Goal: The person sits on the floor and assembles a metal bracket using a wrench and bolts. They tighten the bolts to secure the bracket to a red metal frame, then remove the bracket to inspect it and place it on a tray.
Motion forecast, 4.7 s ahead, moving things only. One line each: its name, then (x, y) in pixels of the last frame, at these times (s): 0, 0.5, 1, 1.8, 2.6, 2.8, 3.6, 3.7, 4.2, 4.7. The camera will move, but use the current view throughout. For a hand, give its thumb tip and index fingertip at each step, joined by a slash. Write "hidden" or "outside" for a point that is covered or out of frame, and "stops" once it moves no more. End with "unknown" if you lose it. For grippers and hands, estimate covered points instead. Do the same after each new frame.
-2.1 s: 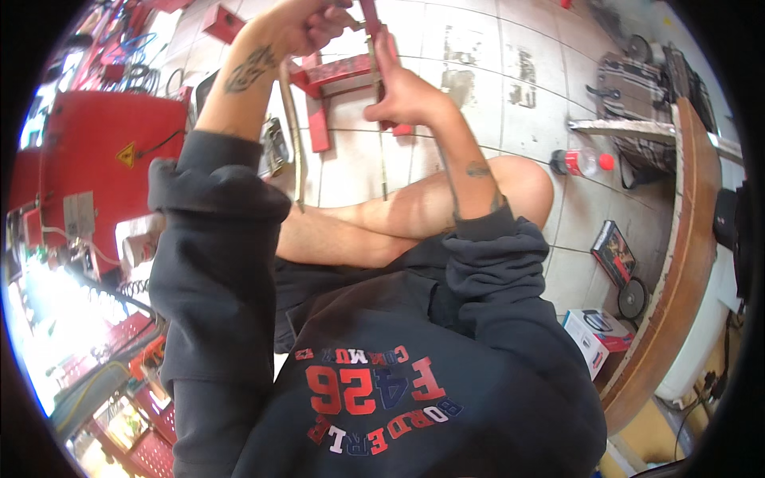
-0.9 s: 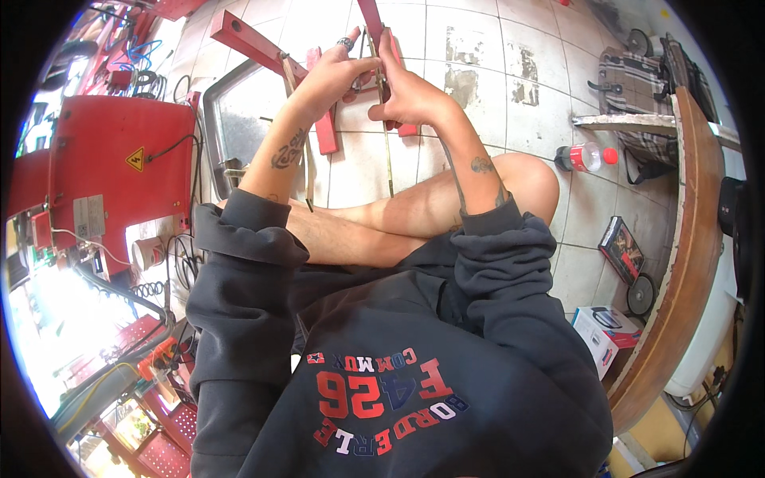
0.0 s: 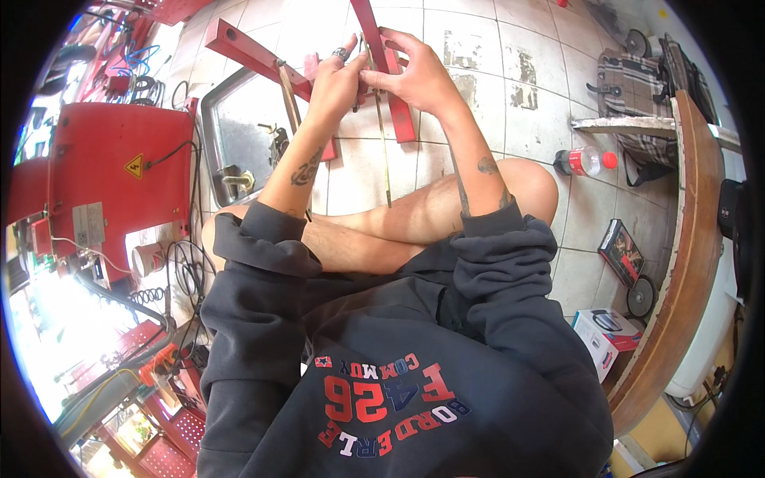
silver combination wrench: (360, 50) (340, 63) (352, 65) (342, 40) (325, 22) (334, 22) (346, 25) (342, 26) (355, 26) (329, 27)
left hand: (365, 55)/(353, 39) (350, 37)/(361, 37) (363, 57)/(356, 41) (358, 30)/(357, 33) (340, 33)/(351, 42) (363, 33)/(360, 47) (374, 36)/(377, 44) (373, 34)/(377, 43) (373, 42)/(370, 40) (364, 32)/(368, 47)
right hand: (364, 77)/(378, 25) (369, 65)/(381, 22) (376, 65)/(378, 26) (367, 63)/(386, 19) (367, 64)/(387, 25) (369, 62)/(384, 25) (399, 32)/(394, 33) (399, 32)/(393, 34) (403, 39)/(395, 41) (390, 36)/(385, 39)

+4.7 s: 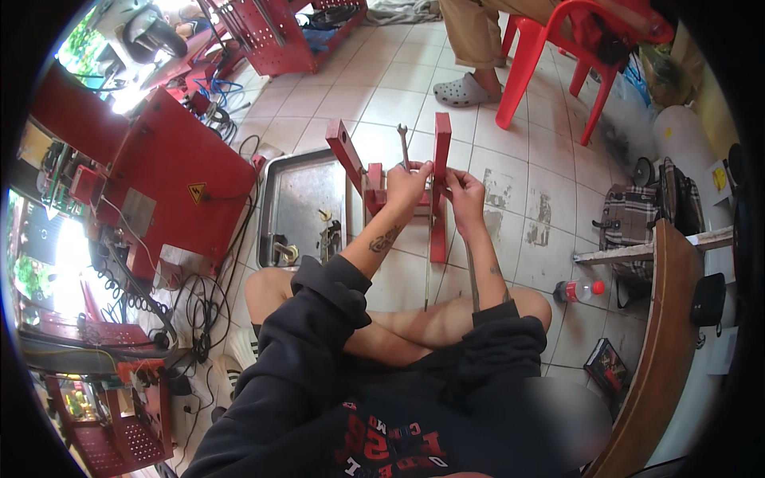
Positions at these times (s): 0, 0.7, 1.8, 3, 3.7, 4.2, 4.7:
silver combination wrench: (404, 148) (410, 153) (463, 203) (457, 184) (449, 180) (452, 160) (453, 154)
left hand: (429, 162)/(428, 175) (428, 166)/(433, 172) (446, 222)/(450, 216) (429, 158)/(431, 175) (428, 158)/(427, 174) (427, 159)/(427, 172) (432, 160)/(433, 176)
right hand: (449, 171)/(443, 171) (448, 168)/(443, 171) (461, 184)/(458, 193) (458, 186)/(458, 181) (446, 183)/(450, 189) (462, 128)/(460, 150) (450, 108)/(457, 111)

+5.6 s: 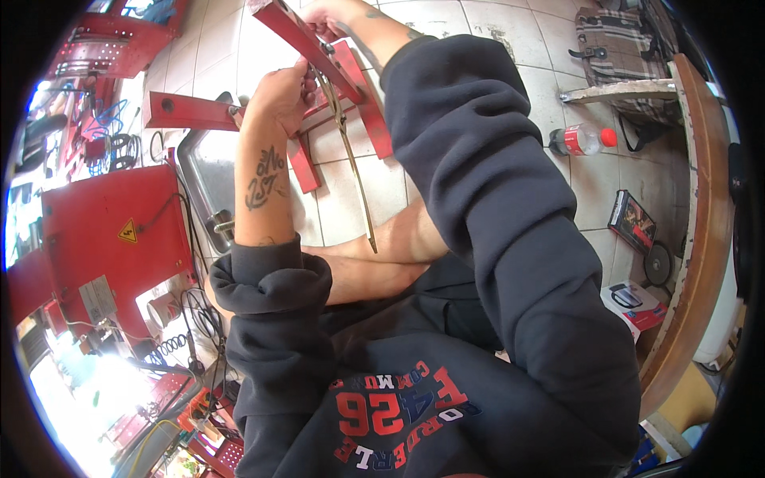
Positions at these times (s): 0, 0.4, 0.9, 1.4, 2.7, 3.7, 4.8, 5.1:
silver combination wrench: (330, 43) (330, 48) (332, 54) (359, 40) (346, 33) (325, 34) (314, 42) (312, 26)
left hand: (301, 59)/(308, 68) (303, 62)/(311, 69) (301, 60)/(310, 71) (299, 64)/(303, 65) (253, 46)/(310, 34) (270, 49)/(315, 44) (345, 52)/(331, 29) (340, 54)/(320, 24)
right hand: (275, 22)/(288, 32) (306, 39)/(310, 49) (328, 43)/(327, 52) (360, 3)/(359, 10) outside outside outside outside

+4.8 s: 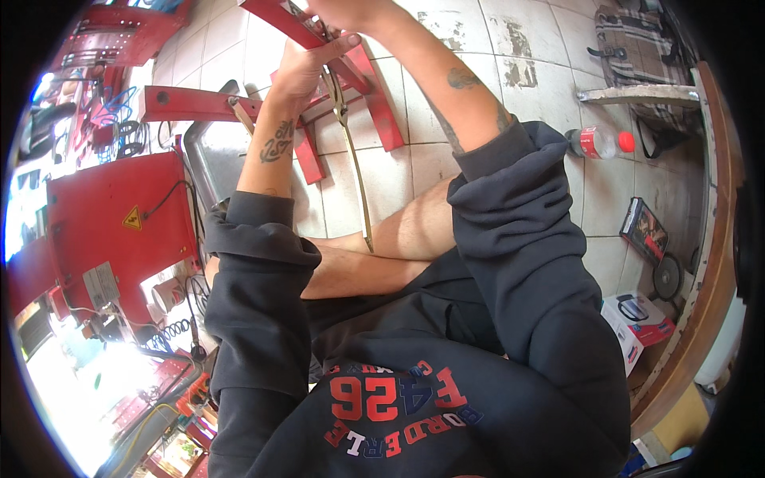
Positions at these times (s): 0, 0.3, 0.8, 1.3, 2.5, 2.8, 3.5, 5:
silver combination wrench: (323, 26) (323, 10) (317, 9) (335, 28) (342, 21) (334, 34) stops
left hand: (357, 38)/(344, 14) (353, 41)/(333, 8) (341, 47)/(325, 38) (305, 46)/(322, 58) (301, 45)/(312, 53) (302, 46)/(312, 54) (302, 47)/(312, 55) (307, 45)/(319, 51)
right hand: outside outside outside outside (336, 10)/(333, 17) outside outside outside/(310, 17)

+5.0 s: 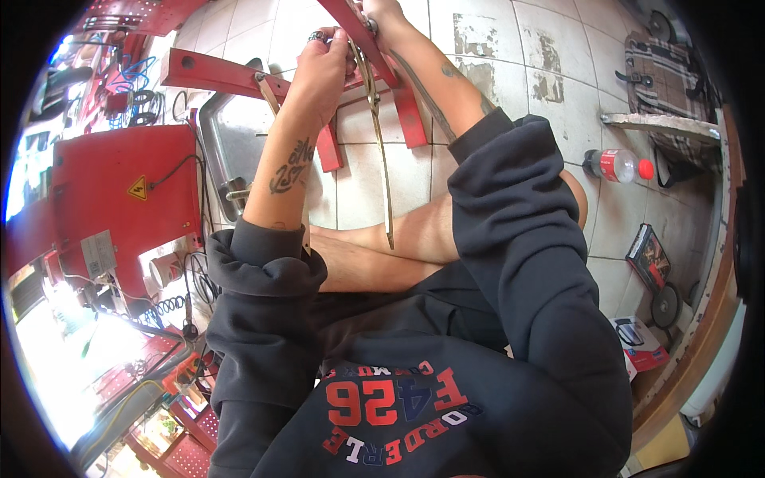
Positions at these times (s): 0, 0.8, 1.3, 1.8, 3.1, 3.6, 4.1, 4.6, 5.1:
silver combination wrench: (371, 24) (369, 22) (381, 25) (492, 81) (452, 222) (431, 189) (390, 109) outside outside
curved brass arm: (270, 99) (270, 99) (270, 99) (270, 99) (282, 186) (277, 180) (262, 124) (219, 1) outside
curved brass arm: (380, 146) (380, 146) (380, 146) (380, 146) (380, 146) (380, 146) (362, 93) outside outside
left hand: (347, 30)/(357, 37) (345, 31)/(343, 38) (353, 37)/(357, 38) (208, 173)/(225, 157) (259, 220)/(301, 205) (265, 221)/(268, 195) (258, 183)/(268, 168) (206, 12)/(204, 7) (186, 7)/outside
right hand: outside/(350, 3) outside/(346, 11) outside (471, 82)/(482, 57) (443, 182)/(429, 202) (404, 186)/(390, 155) (342, 133)/(341, 105) outside outside

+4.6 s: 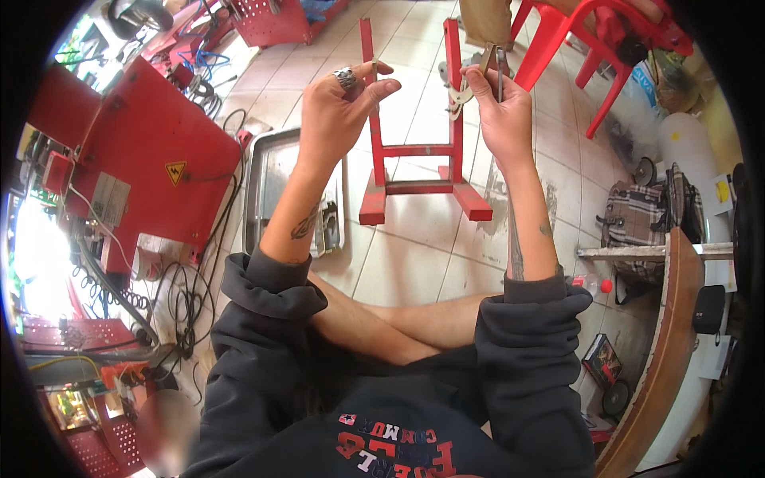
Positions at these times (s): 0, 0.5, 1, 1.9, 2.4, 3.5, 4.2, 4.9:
silver combination wrench: (500, 74) (503, 63) (506, 93) (505, 276) (510, 284) (523, 273) (483, 365) (481, 362)
brass bracket with slotted plate: (329, 227) (329, 227) (329, 227) (329, 227) (329, 227) (328, 228) (350, 326) (429, 360)
curved brass arm: (374, 69) (386, 62) (379, 67) (397, 229) (410, 247) stops
curved brass arm: (478, 74) (480, 69) (482, 83) (475, 232) (458, 255) stops
left hand: (394, 84)/(385, 74) (386, 67)/(400, 67) (384, 72)/(399, 69) (392, 285)/(402, 268) (322, 255)/(317, 231) (336, 221)/(331, 223) (377, 337)/(367, 302) (381, 321)/(391, 303)
right hand: (468, 70)/(465, 76) (447, 69)/(470, 54) (449, 83)/(469, 77) (475, 263)/(477, 254) (494, 282)/(501, 262) (512, 259)/(510, 253) (498, 336)/(502, 298) (471, 349)/(487, 320)

